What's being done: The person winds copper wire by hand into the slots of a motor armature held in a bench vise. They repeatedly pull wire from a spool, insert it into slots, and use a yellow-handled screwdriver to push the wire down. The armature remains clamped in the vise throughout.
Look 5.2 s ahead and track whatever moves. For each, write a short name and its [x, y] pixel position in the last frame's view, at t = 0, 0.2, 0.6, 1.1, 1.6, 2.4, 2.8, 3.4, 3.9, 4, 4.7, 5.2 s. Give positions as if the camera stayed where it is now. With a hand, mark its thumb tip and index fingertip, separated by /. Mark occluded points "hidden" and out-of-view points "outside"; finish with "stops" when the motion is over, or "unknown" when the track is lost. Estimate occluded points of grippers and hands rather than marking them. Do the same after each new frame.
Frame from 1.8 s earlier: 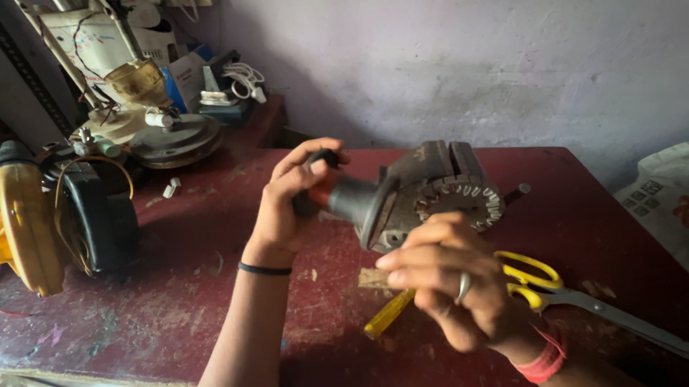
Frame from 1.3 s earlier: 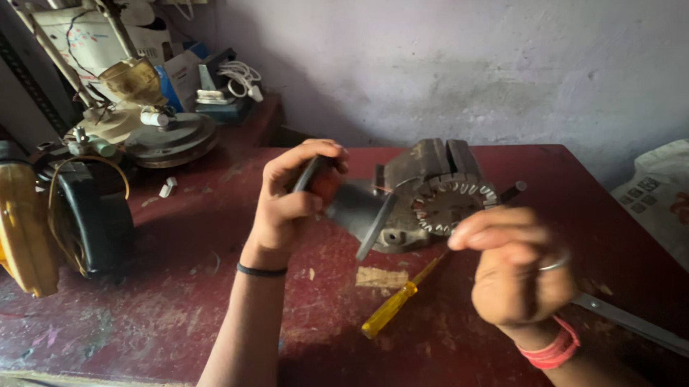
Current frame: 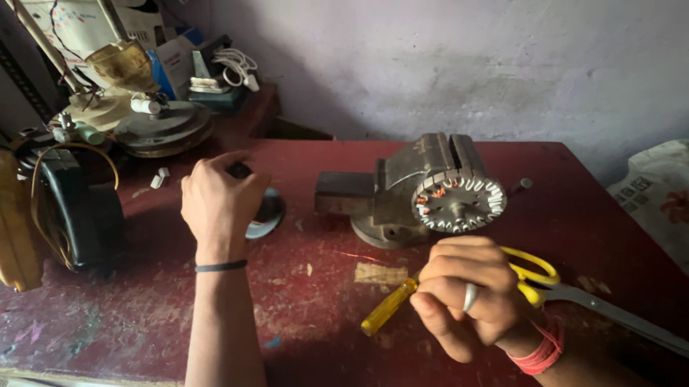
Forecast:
black spool of copper wire: [256, 204] [258, 224] stops
thin copper wire strand: [364, 258] [362, 265] [357, 280] [398, 308] hidden hidden [450, 188] [474, 199] [465, 193] [463, 189] [463, 209] [467, 196]
left hand: [258, 180]/[247, 159] [277, 197]/[258, 181] [342, 172]/[342, 160] [442, 222]/[444, 206] [448, 222]/[447, 208] [453, 215]/[460, 190] [449, 197]/[444, 187] [484, 233]/[469, 241] [482, 215]/[461, 227] [480, 214]/[460, 227] [475, 229]/[460, 243] [465, 219]/[458, 210]
right hand: [420, 293]/[433, 301] [406, 301]/[426, 309] [376, 318]/[405, 317] [393, 326]/[421, 311] [460, 183]/[499, 223] [458, 231]/[458, 229] [462, 184]/[463, 176] [464, 164]/[468, 163] [465, 167]/[471, 160] [464, 171]/[462, 162] [467, 193]/[458, 168] [493, 185]/[486, 175]

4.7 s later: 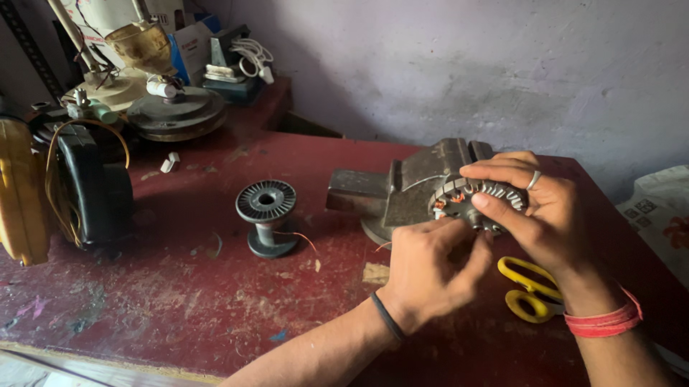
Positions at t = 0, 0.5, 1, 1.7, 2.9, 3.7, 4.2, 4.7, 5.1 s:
thin copper wire strand: [475, 217] [480, 204] [479, 207] [481, 211] [476, 217] [474, 226] [472, 218] [450, 212] [461, 221]
left hand: [486, 238]/[470, 250] [478, 227]/[470, 217] [478, 225]/[481, 195] [472, 225]/[481, 203] [489, 234]/[476, 234] [493, 261]/[491, 256] [498, 273]/[492, 259] [448, 220]/[427, 244] [471, 256]/[453, 268]
right hand: [479, 201]/[472, 176] [507, 195]/[500, 184] [505, 211]/[497, 211] [506, 224]/[497, 224] [477, 195]/[478, 172] [464, 194]/[467, 172] [470, 194]/[467, 173] [484, 191]/[473, 169] [471, 192]/[468, 170]

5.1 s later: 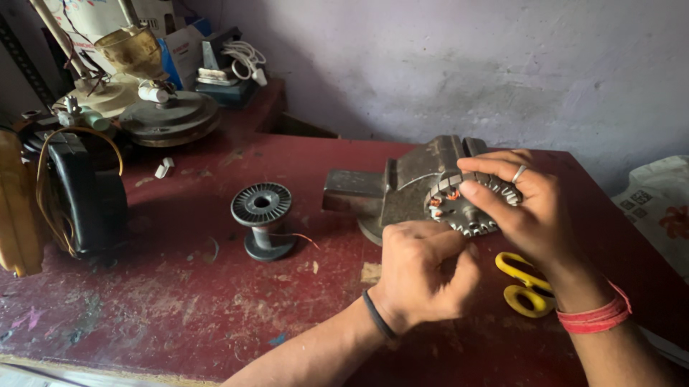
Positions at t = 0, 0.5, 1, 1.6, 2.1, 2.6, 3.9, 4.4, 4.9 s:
thin copper wire strand: [458, 218] [460, 224] [461, 224] [466, 209] [470, 197] [469, 197] [474, 192] [473, 185] [474, 179]
left hand: [469, 253]/[451, 266] [485, 273]/[468, 282] [491, 285]/[475, 293] [464, 194]/[463, 165] [456, 187]/[457, 168] [454, 205]/[457, 180] [461, 197]/[461, 179] [451, 202]/[453, 180] [452, 203]/[463, 170]
right hand: [467, 188]/[464, 167] [459, 200]/[461, 172] [464, 200]/[467, 175] [464, 201]/[467, 161] [471, 205]/[495, 203] [478, 211]/[483, 199] [481, 199]/[485, 194] [482, 191]/[482, 184] [487, 190]/[488, 187]

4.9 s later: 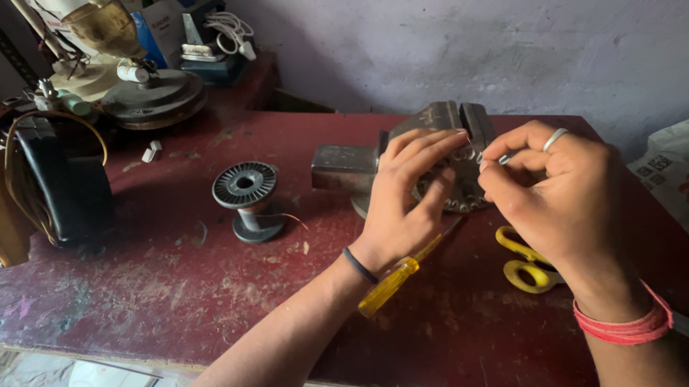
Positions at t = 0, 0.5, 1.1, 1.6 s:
thin copper wire strand: [473, 148] [475, 161] [475, 159] [475, 177]
left hand: [449, 176]/[461, 140] [462, 181]/[457, 138] [467, 198]/[460, 131] [466, 199]/[461, 131]

